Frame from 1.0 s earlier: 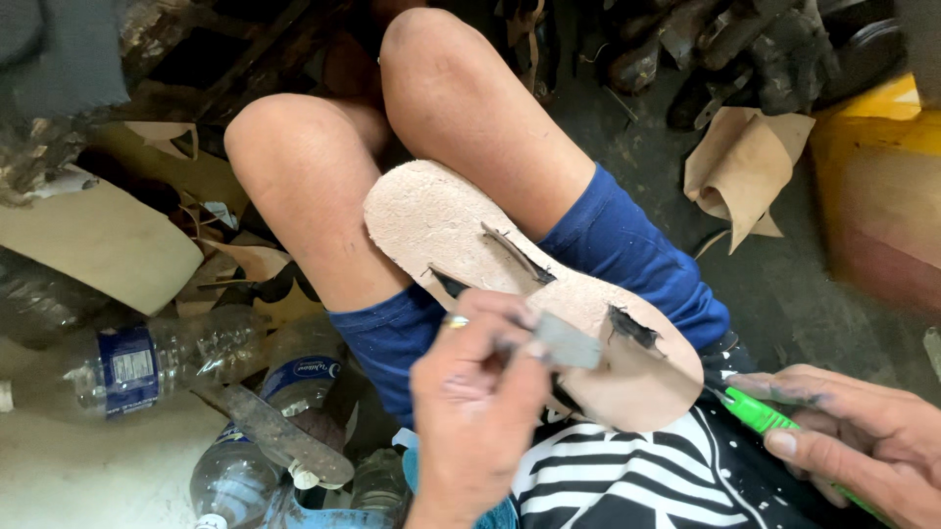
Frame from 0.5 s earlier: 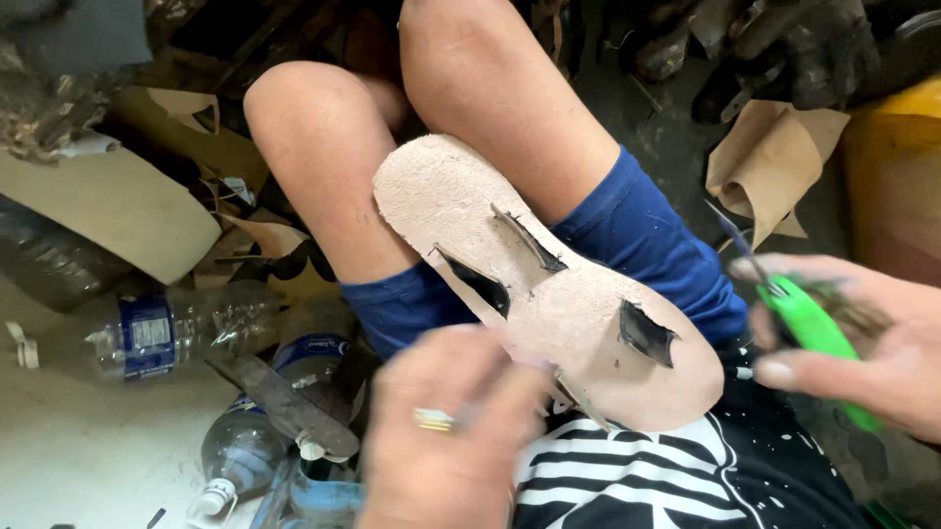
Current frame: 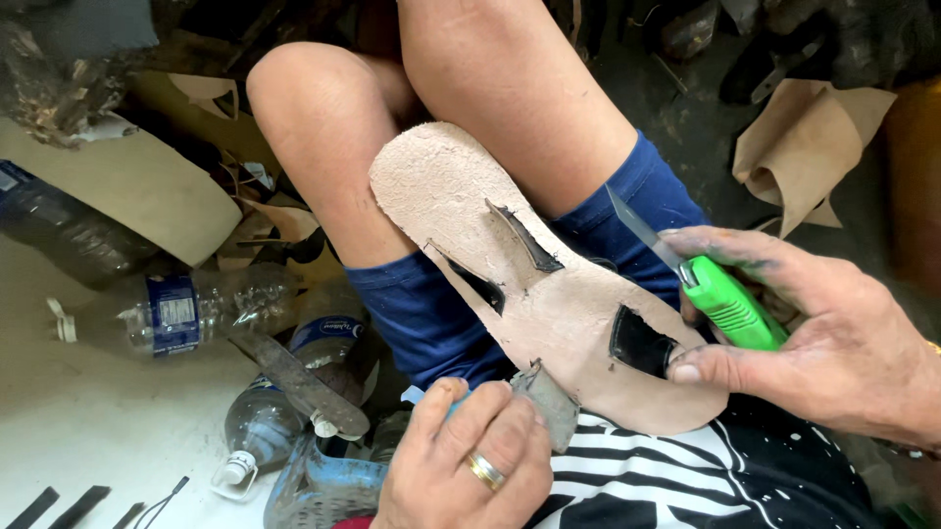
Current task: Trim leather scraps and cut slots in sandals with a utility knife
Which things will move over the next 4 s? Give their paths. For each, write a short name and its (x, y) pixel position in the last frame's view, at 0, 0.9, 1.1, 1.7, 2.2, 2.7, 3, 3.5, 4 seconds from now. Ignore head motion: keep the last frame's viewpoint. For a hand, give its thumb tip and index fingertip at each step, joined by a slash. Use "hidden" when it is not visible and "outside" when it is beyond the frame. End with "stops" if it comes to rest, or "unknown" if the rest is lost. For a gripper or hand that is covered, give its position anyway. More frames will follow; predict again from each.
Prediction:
tan sandal with black straps: (547, 287) (525, 292) (522, 290) (538, 288) (549, 291) (445, 240) (431, 185) (428, 163) (409, 163)
green utility knife: (720, 298) (580, 186) (579, 182) (684, 180) (738, 285) (732, 106) outside outside outside
left hand: (542, 414)/(534, 438) (454, 305)/(460, 304) (439, 310)/(453, 310) (509, 356)/(495, 290) (535, 309)/(532, 251) (467, 294)/(421, 217) (402, 348)/(384, 312) (353, 290)/(312, 171) (355, 300)/(309, 138)
right hand: (679, 370)/(677, 240) (555, 250)/(541, 127) (555, 247)/(544, 133) (631, 239)/(620, 139) (693, 345)/(682, 247) (633, 194)/(645, 32) (576, 59)/outside outside outside

